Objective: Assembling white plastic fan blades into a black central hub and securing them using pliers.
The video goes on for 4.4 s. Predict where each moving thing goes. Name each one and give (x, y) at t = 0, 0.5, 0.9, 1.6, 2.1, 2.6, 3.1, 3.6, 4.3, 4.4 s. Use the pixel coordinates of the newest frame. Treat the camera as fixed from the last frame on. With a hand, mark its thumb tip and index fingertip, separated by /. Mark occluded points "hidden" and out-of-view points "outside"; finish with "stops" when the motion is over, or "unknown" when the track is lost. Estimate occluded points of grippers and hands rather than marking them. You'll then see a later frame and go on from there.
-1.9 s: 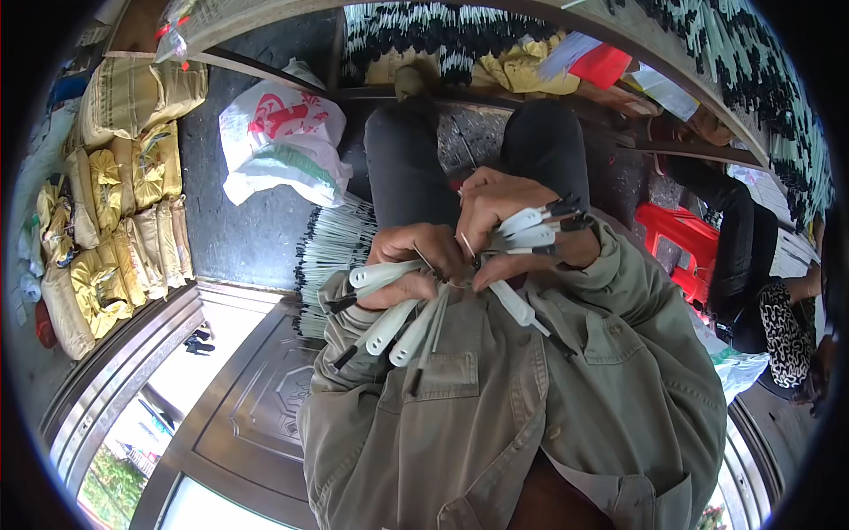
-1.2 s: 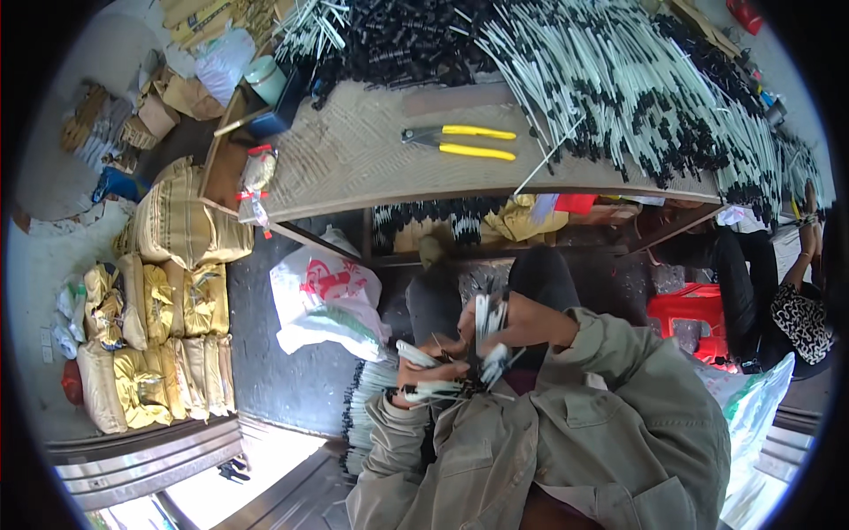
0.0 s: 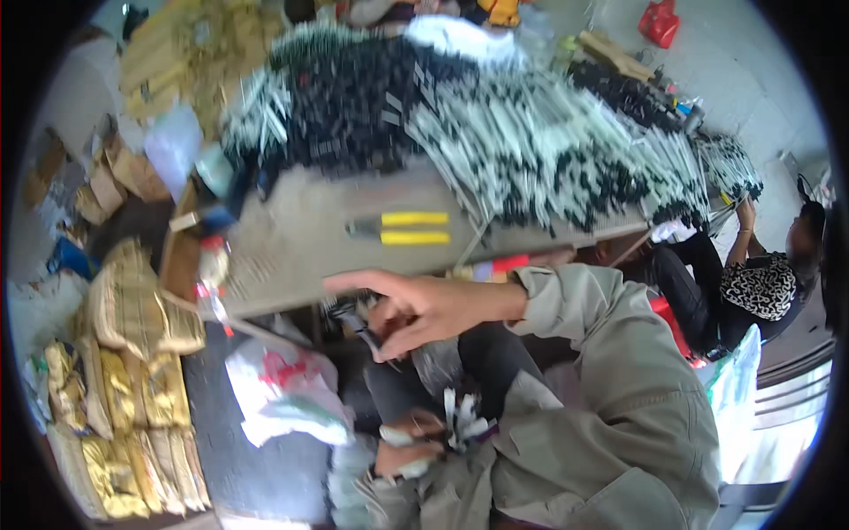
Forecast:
wired bundle of white ribs with black joints: (444, 431) (462, 438) (467, 436) (473, 432) (469, 436) (468, 436) (466, 434) (468, 435) (471, 442) (472, 446)
black plastic hub: (375, 331) (462, 427) (472, 425) (471, 415) (464, 422) (466, 422) (463, 425) (464, 426) (476, 432) (478, 436)
left hand: (438, 451)/(440, 433) (463, 445)/(455, 424) (469, 440)/(465, 421) (474, 432)/(456, 420) (469, 444)/(455, 432) (469, 441)/(453, 434) (460, 437)/(444, 435) (461, 441)/(448, 423) (464, 449)/(449, 424) (464, 451)/(455, 432)
right hand: (387, 351)/(334, 285) (484, 410)/(453, 413) (491, 431)/(450, 384) (480, 414)/(461, 412) (472, 415)/(462, 416) (472, 414)/(467, 413) (481, 431)/(466, 416) (473, 436)/(466, 415) (488, 441)/(473, 422) (492, 446)/(476, 425)

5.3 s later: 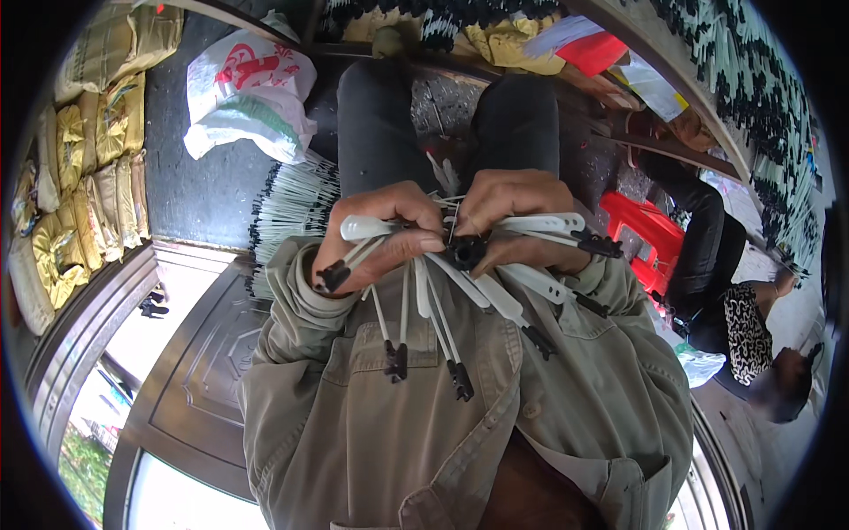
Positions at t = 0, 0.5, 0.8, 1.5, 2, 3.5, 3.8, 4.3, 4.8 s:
wired bundle of white ribs with black joints: (454, 262) (449, 204) (384, 178) (440, 190) (409, 219) (414, 154) (374, 170) (390, 221) (401, 210)
black plastic hub: (464, 252) (450, 190) (393, 164) (454, 189) (415, 217) (415, 170) (375, 178) (386, 213) (397, 212)
yellow-handled pliers: hidden hidden outside hidden hidden outside outside (520, 149) (495, 180)
left hand: (437, 241)/(428, 235) (308, 109)/(335, 64) (391, 221)/(356, 172) (430, 207)/(435, 167) (448, 249)/(430, 191) (444, 169)/(436, 158) (409, 174)/(402, 155) (424, 205)/(418, 185) (426, 216)/(427, 183)
right hand: (482, 280)/(469, 230) (455, 222)/(462, 173) (401, 201)/(420, 144) (451, 224)/(475, 161) (551, 206)/(485, 163) outside outside (553, 114)/(529, 102) (508, 137)/(521, 161)

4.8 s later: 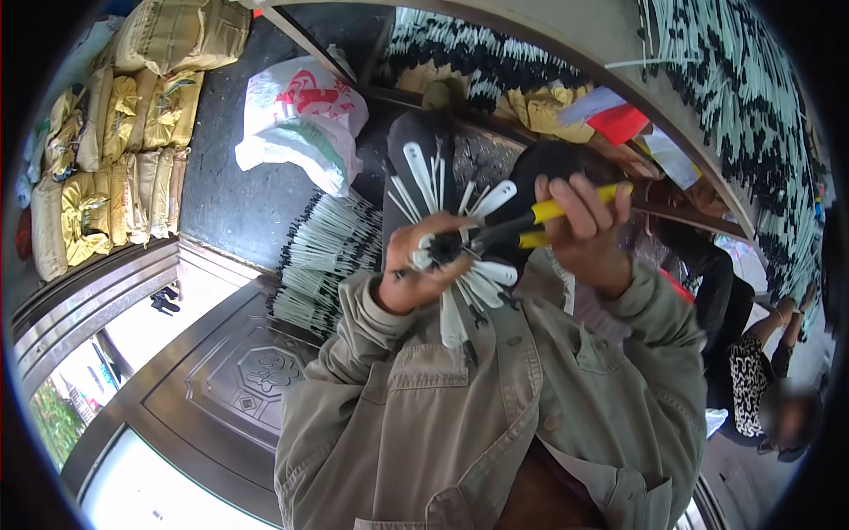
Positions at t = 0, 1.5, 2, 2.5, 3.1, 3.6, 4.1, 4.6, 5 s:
wired bundle of white ribs with black joints: (448, 245) (452, 259) (453, 267) (454, 247) (466, 256) (411, 172) outside outside outside
black plastic hub: (444, 246) (455, 252) (455, 254) (456, 240) (466, 247) (416, 195) hidden hidden hidden
yellow-handled pliers: (533, 225) (539, 263) (529, 274) (518, 240) (566, 238) (542, 176) outside (579, 7) (579, 7)
left hand: (469, 254)/(474, 225) (489, 292)/(494, 235) (482, 297)/(497, 241) (499, 263)/(479, 222) (493, 285)/(492, 239) (424, 197)/(423, 153) outside unknown
right hand: (543, 194)/(553, 214) (569, 331)/(546, 253) (575, 257)/(539, 275) (527, 258)/(527, 239) (591, 267)/(586, 242) (547, 217)/(570, 176) (576, 32)/(593, 8) outside (667, 112)/(662, 98)

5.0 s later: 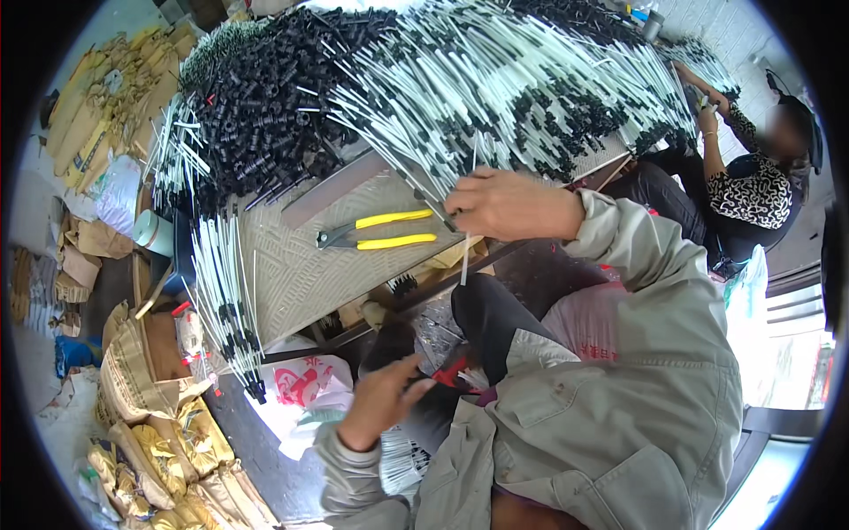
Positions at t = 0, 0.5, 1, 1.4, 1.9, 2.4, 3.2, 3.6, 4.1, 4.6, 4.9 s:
white rib with black joints: hidden hidden (422, 205) (395, 324) (447, 370) hidden hidden hidden hidden hidden hidden
handful of loose white ribs: hidden hidden hidden hidden hidden hidden hidden hidden (371, 148) (341, 150) (349, 249)
left hand: (431, 386)/(421, 356) (449, 259)/(439, 270) (432, 222)/(432, 238) (437, 389)/(433, 391) (427, 388)/(420, 388) (406, 190)/(399, 192) (419, 343)/(417, 332) (430, 253)/(425, 245) (362, 123)/(363, 136) (335, 120)/(352, 133) (273, 199)/(309, 204)
right hand: (484, 228)/(472, 224) (539, 231)/(526, 221) (537, 254)/(524, 245) (490, 324)/(475, 317) (492, 356)/(483, 351) (488, 363)/(484, 356) (503, 368)/(498, 364) (500, 377)/(494, 372) (501, 358)/(494, 351) (492, 376)/(491, 369) (495, 319)/(484, 324)

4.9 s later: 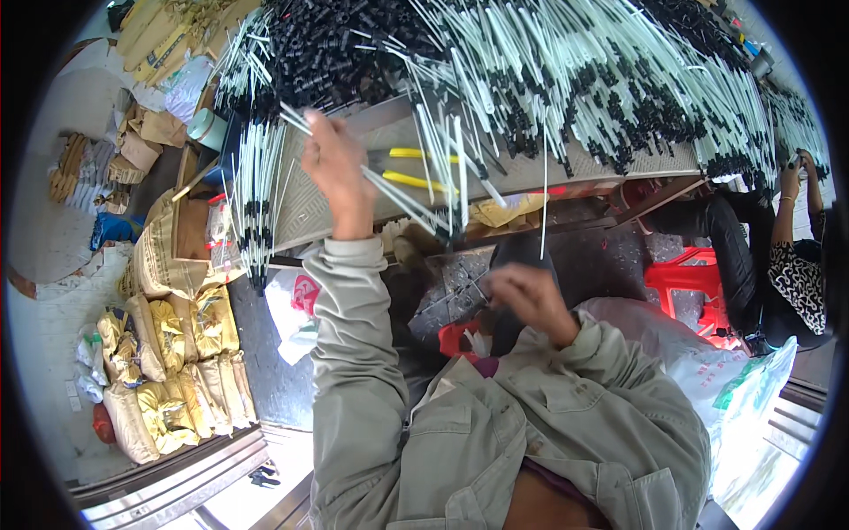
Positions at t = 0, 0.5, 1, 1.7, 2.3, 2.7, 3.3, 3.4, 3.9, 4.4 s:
handful of loose white ribs: (371, 175) (398, 209) (391, 203) (371, 218) (379, 205) (363, 193) (393, 142) (389, 148) (390, 253) (377, 280)
white rib with black joints: hidden hidden hidden hidden (417, 159) (399, 80) (589, 152) (589, 165) (451, 231) hidden
left hand: (308, 116)/(343, 126) (367, 165)/(379, 174) (369, 169)/(377, 177) (340, 190)/(356, 194) (384, 191)/(391, 189) (372, 190)/(386, 184) (426, 147)/(403, 133) (409, 148)/(398, 138) (358, 228)/(374, 201) (363, 265)/(373, 251)
right hand: (498, 286)/(487, 287) (473, 240)/(457, 235) (486, 226)/(467, 232) (460, 219)/(447, 226) (440, 180)/(448, 173) (406, 107)/(418, 107) (607, 66)/(585, 49) (601, 74)/(586, 65) (425, 251)/(430, 243) (421, 112)/(439, 108)

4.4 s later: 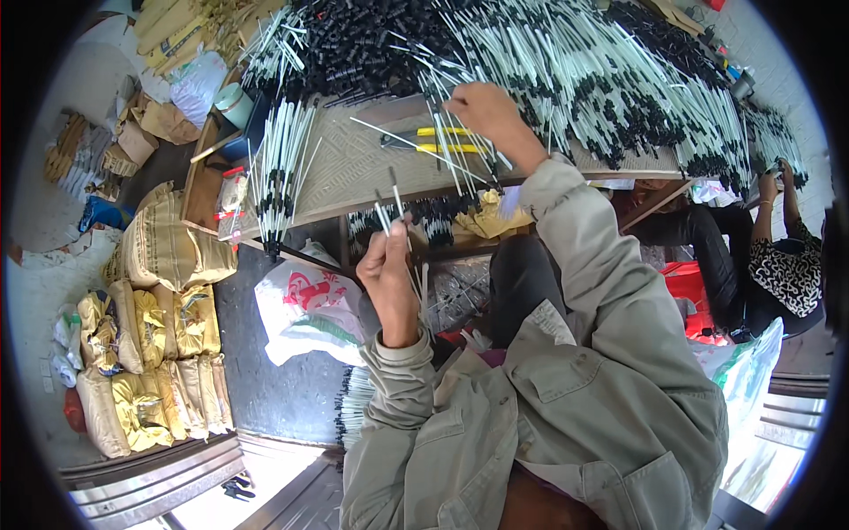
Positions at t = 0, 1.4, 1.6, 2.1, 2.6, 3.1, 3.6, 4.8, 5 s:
handful of loose white ribs: (402, 245) (397, 277) (434, 268) (437, 254) (397, 306) (416, 272) (386, 263) (463, 294) (464, 295)
white rib with black joints: (444, 113) (451, 96) (480, 75) (481, 233) hidden hidden hidden hidden hidden
white rib with black joints: hidden hidden hidden hidden (450, 102) (430, 113) (426, 212) hidden hidden
left hand: (392, 227)/(400, 218) (372, 249)/(390, 249) (410, 237)/(440, 241) (391, 200)/(420, 186) (332, 266)/(352, 259) (388, 243)/(400, 227) (331, 263)/(353, 237) (449, 264)/(474, 270) (451, 269)/(475, 273)
right hand: (446, 107)/(459, 107) (465, 80)/(460, 80) (495, 61)/(491, 60) (491, 260)/(481, 263) (464, 112)/(467, 110) (451, 125)/(459, 126) (434, 259)/(428, 237) (475, 63)/(481, 61) (472, 65)/(478, 64)

